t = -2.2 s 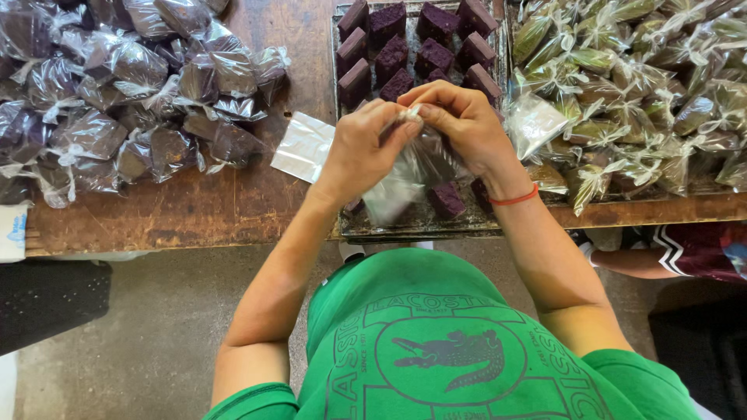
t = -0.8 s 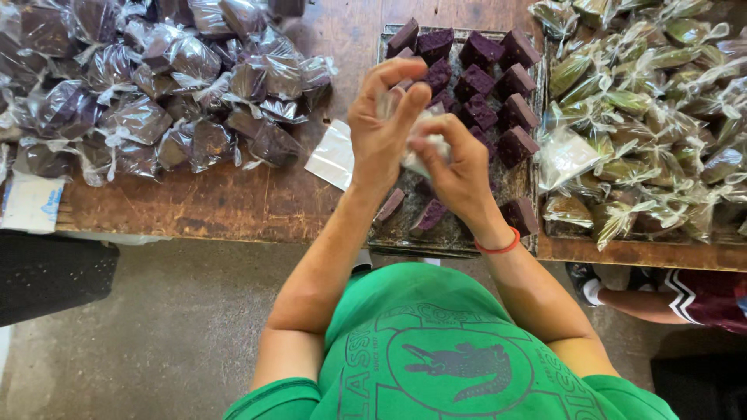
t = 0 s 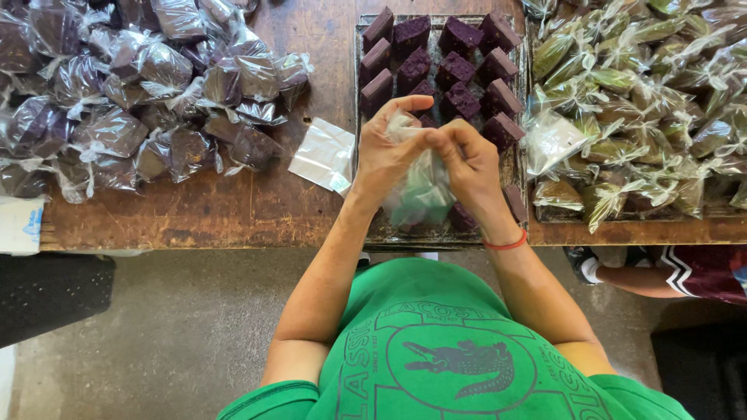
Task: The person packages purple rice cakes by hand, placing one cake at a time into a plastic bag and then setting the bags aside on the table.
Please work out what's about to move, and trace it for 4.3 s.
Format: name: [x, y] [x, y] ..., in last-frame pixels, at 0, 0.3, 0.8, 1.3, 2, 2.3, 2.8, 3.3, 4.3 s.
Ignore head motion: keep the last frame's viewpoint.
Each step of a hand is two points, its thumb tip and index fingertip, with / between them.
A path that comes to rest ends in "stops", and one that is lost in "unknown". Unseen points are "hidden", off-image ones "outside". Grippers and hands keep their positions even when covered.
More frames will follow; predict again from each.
bunch of clear plastic bags: [418, 187] [402, 188] [390, 181] [415, 191] [415, 206] [405, 215] [408, 214] [396, 192] [357, 183]
purple rice cake: hidden hidden hidden hidden hidden hidden hidden [461, 170] [450, 149]
clear plastic bag: hidden hidden [464, 145] [465, 159] [454, 167] [445, 183] [437, 169] [418, 138] [425, 133]
left hand: [437, 127]/[429, 105] [420, 126]/[420, 119] [379, 126]/[375, 119] [456, 139]/[443, 111] [439, 157]/[442, 156] [436, 171]/[435, 170] [431, 157]/[433, 160] [403, 132]/[401, 114] [425, 167]/[441, 114]
right hand: [435, 137]/[435, 146] [432, 149]/[438, 131] [517, 97]/[502, 115] [486, 93]/[485, 126] [439, 174]/[468, 145] [460, 149]/[459, 158] [463, 134]/[478, 130] [459, 149]/[470, 140] [439, 157]/[446, 126]

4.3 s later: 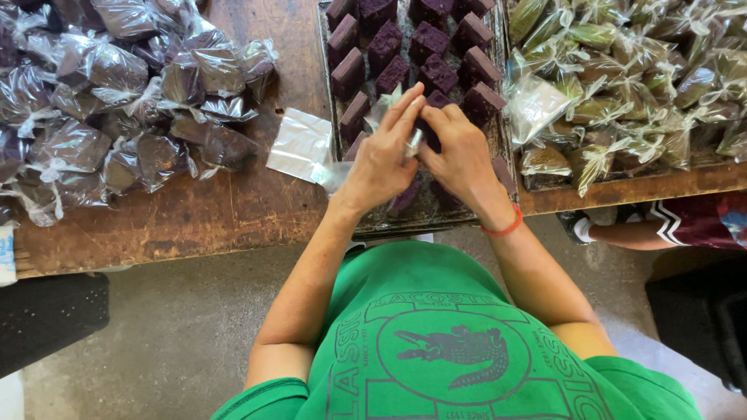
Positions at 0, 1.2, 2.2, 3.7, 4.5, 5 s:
bunch of clear plastic bags: [335, 177] [296, 182] [374, 198] [376, 165] [408, 186] [417, 202]
purple rice cake: [427, 131] [398, 91] [397, 154] [263, 11] stops
clear plastic bag: [399, 117] [398, 95] [397, 149] hidden hidden hidden
clear plastic bag: hidden hidden hidden [455, 120] [454, 121] [428, 127]
left hand: [403, 152]/[412, 95] [384, 98]/[379, 102] [393, 126]/[394, 123] [369, 115]/[362, 104] [424, 118]/[429, 123] [426, 130]/[428, 138]
right hand: [417, 140]/[421, 107] [427, 120]/[427, 112] [404, 134]/[407, 119] [511, 72]/[501, 98] [478, 99]/[503, 96] [430, 149]/[441, 137]

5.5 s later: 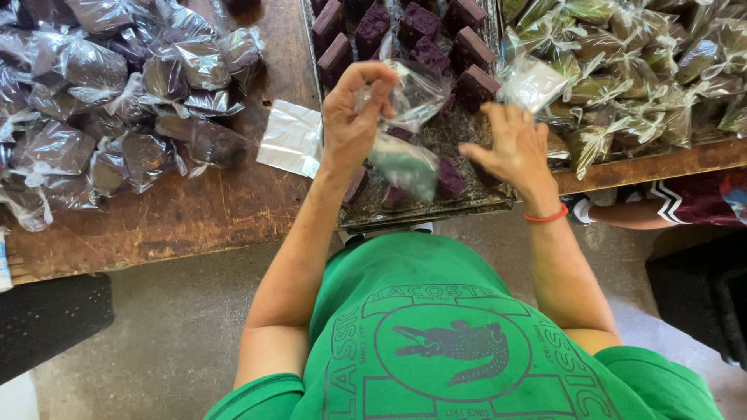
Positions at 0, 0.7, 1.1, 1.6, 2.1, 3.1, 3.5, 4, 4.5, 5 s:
bunch of clear plastic bags: [403, 163] [388, 175] [382, 175] [357, 162] [415, 147] [325, 116] [390, 159] [326, 113] [366, 138] [387, 141]
purple rice cake: [486, 173] [440, 95] [410, 103] [401, 91] [438, 2] [417, 120] [410, 129] [179, 47] hidden hidden
clear plastic bag: [413, 96] [413, 104] [394, 90] [401, 76] [440, 15] [417, 113] [413, 117] [192, 44] hidden hidden
left hand: [392, 85]/[397, 76] [416, 119]/[422, 72] [411, 110]/[418, 54] [387, 87]/[386, 43] [409, 75]/[418, 76] [412, 73]/[405, 72] [415, 82]/[412, 84] [264, 37]/[284, 36] [318, 54]/[334, 50] [371, 72]/[389, 72]
right hand: [463, 149]/[489, 116] [439, 117]/[450, 83] [413, 109]/[422, 75] [429, 105]/[437, 100] [489, 69]/[488, 71] [428, 87]/[417, 84] [430, 100]/[433, 101] [404, 98]/[395, 91] [454, 58]/[445, 67] [478, 61]/[466, 86]

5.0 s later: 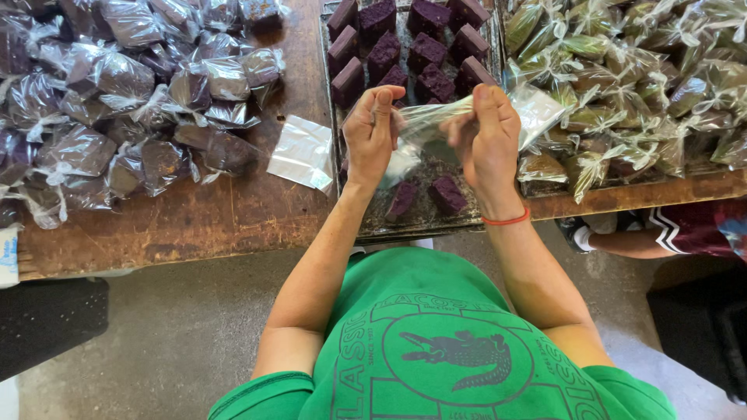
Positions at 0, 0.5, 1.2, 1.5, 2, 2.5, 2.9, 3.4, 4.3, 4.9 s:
bunch of clear plastic bags: [399, 157] [396, 178] [419, 163] [369, 175] [378, 192] [393, 199] [387, 193] [363, 186] [371, 201] [372, 213]
purple rice cake: [447, 195] [447, 195] [447, 195] [447, 195] [460, 176] [444, 129] [429, 112] [422, 140] [413, 162] [403, 148]
clear plastic bag: [438, 120] [448, 133] [436, 146] [429, 119] [408, 115] [423, 131] [424, 115] [422, 124] [413, 155] [406, 143]
left hand: [388, 94]/[403, 95] [392, 110]/[396, 111] [407, 126]/[422, 118] [435, 156]/[458, 135] [381, 126]/[389, 91] [424, 141]/[432, 96] [415, 129]/[427, 78] [410, 124]/[404, 93] [410, 133]/[412, 138] [414, 122]/[410, 123]
right hand: [486, 88]/[475, 110] [492, 96]/[498, 110] [453, 135]/[459, 140] [455, 116]/[464, 96] [462, 183]/[466, 154] [444, 155]/[457, 121] [431, 135]/[443, 96] [444, 128]/[443, 132] [417, 118]/[414, 113] [415, 130]/[409, 117]

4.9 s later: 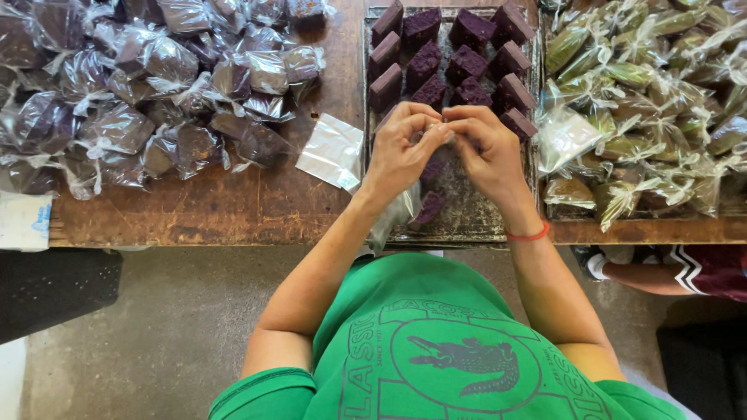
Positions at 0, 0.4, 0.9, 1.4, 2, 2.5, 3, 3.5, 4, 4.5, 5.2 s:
bunch of clear plastic bags: [397, 212] [385, 187] [401, 156] [415, 118] [384, 127] [420, 128] [413, 185] [393, 156] [427, 111] [427, 119] [412, 160]
purple rice cake: [439, 152] [424, 134] hidden hidden hidden hidden hidden hidden hidden hidden hidden
purple rice cake: [478, 123] [478, 123] [478, 123] [478, 123] [478, 123] [478, 123] [478, 123] [476, 102] [449, 125] [438, 130] [462, 58]
clear plastic bag: [439, 147] [430, 127] hidden hidden hidden hidden hidden hidden hidden hidden hidden
clear plastic bag: hidden hidden hidden [436, 197] [442, 185] [439, 178] [437, 149] [413, 132] [429, 131] [432, 131] [452, 67]
left hand: [450, 127]/[445, 128] [415, 94]/[411, 99] [378, 66]/[401, 66] [411, 125]/[407, 90] [402, 110]/[400, 109] [437, 131]/[427, 130] [420, 131]/[425, 138] [406, 131]/[408, 110] [425, 134]/[426, 91] [423, 141]/[438, 82] [432, 137]/[437, 132]
right hand: [449, 135]/[445, 122] [459, 130]/[460, 130] [407, 165]/[424, 106] [449, 130]/[452, 124] [483, 181]/[488, 162] [476, 175]/[478, 168] [462, 149]/[464, 154] [482, 112]/[502, 83] [443, 145]/[452, 111] [435, 140]/[437, 124] [505, 127]/[502, 123]

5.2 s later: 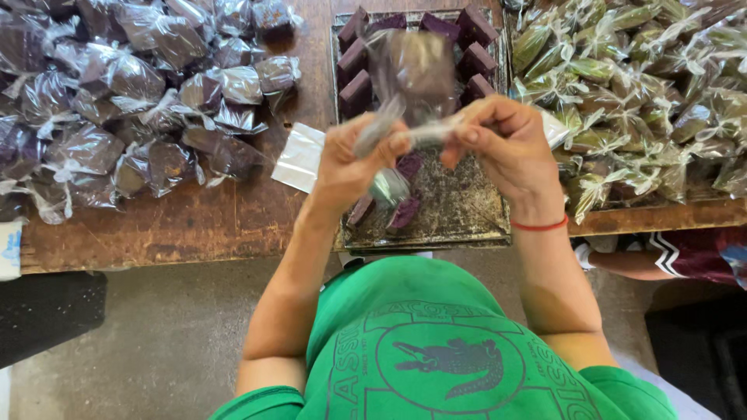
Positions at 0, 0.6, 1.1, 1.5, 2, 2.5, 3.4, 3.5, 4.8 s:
bunch of clear plastic bags: [385, 169] [366, 198] [392, 146] [373, 199] [363, 198] [332, 137] [376, 182] [373, 191] [353, 183]
purple rice cake: [418, 70] [403, 177] [402, 181] [404, 174] [409, 182] [191, 33] hidden hidden hidden
clear plastic bag: [416, 77] [404, 172] [405, 176] [407, 168] [411, 172] [194, 33] hidden hidden hidden
clear plastic bag: hidden hidden hidden hidden hidden hidden [450, 118] [448, 136] [438, 151]
left hand: [403, 146]/[407, 141] [403, 162]/[402, 169] [406, 152]/[406, 142] [401, 147]/[401, 146] [389, 153]/[389, 160] [319, 95]/[305, 66] [373, 135]/[367, 120] [365, 135]/[363, 124] [350, 117]/[362, 111]
right hand: [470, 133]/[467, 130] [408, 148]/[406, 141] [407, 164]/[407, 152] [416, 148]/[419, 142] [431, 151]/[435, 151] [420, 149]/[419, 132] [492, 113]/[477, 134] [491, 106]/[481, 141] [454, 101]/[458, 120]

